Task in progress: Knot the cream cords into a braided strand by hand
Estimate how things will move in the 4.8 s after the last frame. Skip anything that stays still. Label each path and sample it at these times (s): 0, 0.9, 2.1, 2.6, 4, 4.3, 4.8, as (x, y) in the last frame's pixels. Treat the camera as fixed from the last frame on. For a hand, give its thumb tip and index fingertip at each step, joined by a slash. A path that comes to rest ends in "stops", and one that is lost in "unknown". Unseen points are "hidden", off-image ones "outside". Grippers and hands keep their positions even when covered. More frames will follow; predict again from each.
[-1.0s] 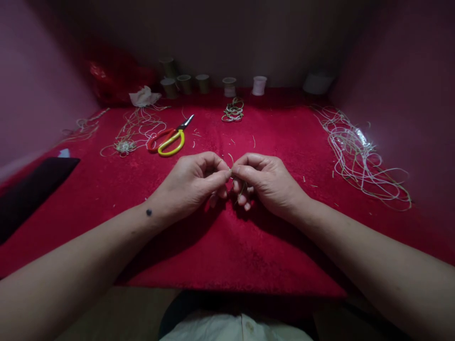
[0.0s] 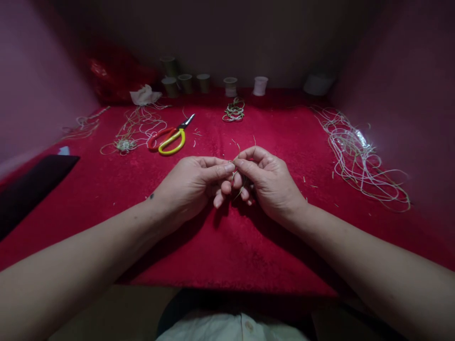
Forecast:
knotted cream and green cord strand: (235, 175) (236, 179) (234, 180) (234, 181) (235, 184) (233, 185) (230, 181)
left hand: (238, 168)/(238, 183) (236, 166)/(231, 172) (235, 173)/(230, 177) (236, 172)/(230, 180) (231, 178)/(225, 185) (231, 179)/(225, 186) (229, 170)/(226, 176)
right hand: (236, 159)/(240, 163) (236, 160)/(243, 166) (235, 162)/(242, 157) (236, 166)/(236, 166) (234, 174)/(230, 170) (231, 170)/(230, 171) (232, 171)/(236, 172)

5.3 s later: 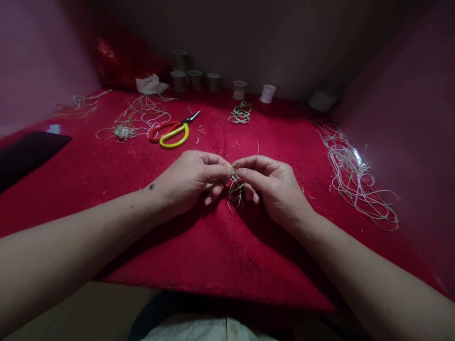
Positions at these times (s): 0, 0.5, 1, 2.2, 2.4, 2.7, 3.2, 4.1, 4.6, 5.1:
knotted cream and green cord strand: (235, 185) (234, 185) (235, 188) (242, 181) (241, 181) (242, 180) (241, 176) (240, 179) stops
left hand: (236, 172)/(232, 179) (238, 173)/(233, 182) (240, 176)/(234, 164) (231, 178)/(235, 183) (231, 177)/(237, 179) (234, 177)/(238, 180) (230, 179)/(237, 185) (235, 169)/(237, 171) stops
right hand: (236, 171)/(235, 168) (236, 169)/(234, 171) (238, 165)/(239, 172) (239, 166)/(240, 174) (241, 167)/(242, 170) (241, 171)/(244, 168) (243, 166)/(242, 168) (245, 161)/(244, 168) (246, 159)/(246, 168) (242, 163)/(242, 172)

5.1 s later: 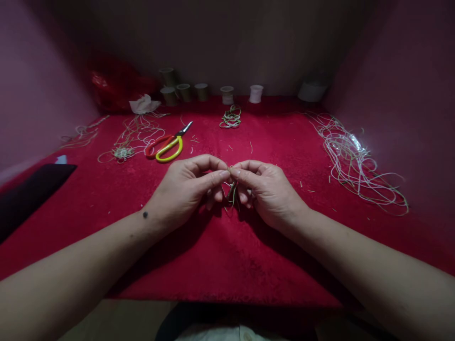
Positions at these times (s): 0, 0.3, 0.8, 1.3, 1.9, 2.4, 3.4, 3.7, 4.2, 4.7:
left hand: (232, 174)/(229, 175) (227, 175)/(223, 180) (225, 181)/(225, 184) (221, 181)/(225, 183) (221, 184)/(226, 187) (222, 183)/(227, 187) (228, 180)/(229, 182) (227, 180)/(227, 179) (229, 179)/(229, 181) (227, 179)/(231, 181)
right hand: (231, 168)/(233, 176) (228, 169)/(230, 178) (227, 174)/(230, 181) (228, 175)/(232, 183) (228, 178)/(232, 182) (229, 179)/(233, 184) (227, 175)/(231, 183) (225, 177)/(231, 183) (225, 178)/(232, 185) (229, 174)/(232, 182)

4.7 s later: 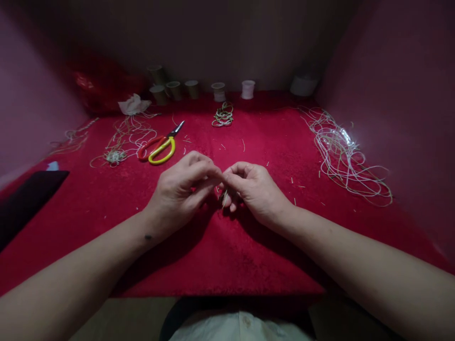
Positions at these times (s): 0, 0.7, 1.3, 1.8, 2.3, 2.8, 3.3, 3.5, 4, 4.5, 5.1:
knotted cream and green cord strand: (225, 192) (226, 189) (227, 191) (228, 191) (225, 192) (223, 196) (219, 184) stops
left hand: (218, 180)/(222, 182) (217, 183)/(226, 182) (214, 188)/(226, 187) (223, 185)/(228, 185) (225, 175)/(221, 177) (225, 176)/(223, 171) (217, 166)/(215, 171) (218, 173)/(216, 176) (217, 177)/(214, 179) (220, 177)/(212, 180) (219, 179)/(212, 171)

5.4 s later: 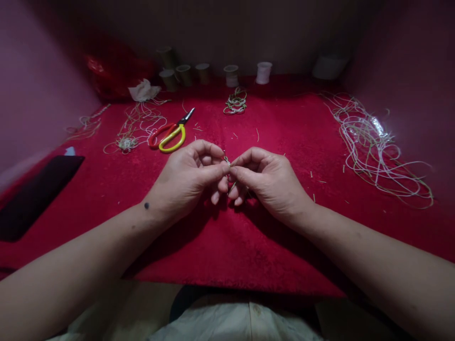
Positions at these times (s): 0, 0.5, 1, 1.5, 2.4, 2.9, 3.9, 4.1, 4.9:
knotted cream and green cord strand: (231, 176) (232, 177) (232, 176) (233, 186) (233, 181) stops
left hand: (235, 167)/(225, 158) (234, 167)/(224, 156) (232, 172)/(227, 160) (236, 169)/(234, 170) (229, 164)/(231, 167) (228, 167)/(231, 167) (233, 168)/(235, 167) stops
right hand: (226, 168)/(237, 170) (228, 166)/(238, 173) (232, 166)/(235, 174) (227, 179)/(231, 186) (235, 167)/(235, 180) (236, 166)/(235, 177) (233, 168)/(233, 181) (232, 165)/(232, 180) (236, 169)/(244, 171)

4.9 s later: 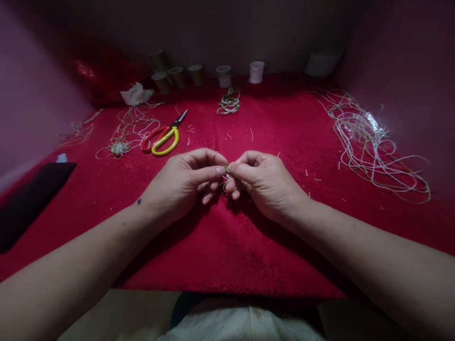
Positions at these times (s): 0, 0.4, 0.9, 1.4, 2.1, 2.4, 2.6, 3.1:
left hand: (229, 172)/(226, 166) (227, 172)/(226, 167) (224, 167)/(223, 169) (225, 172)/(227, 176) (223, 173)/(227, 178) (222, 170)/(227, 175) (223, 170)/(227, 175) (225, 173)/(229, 178)

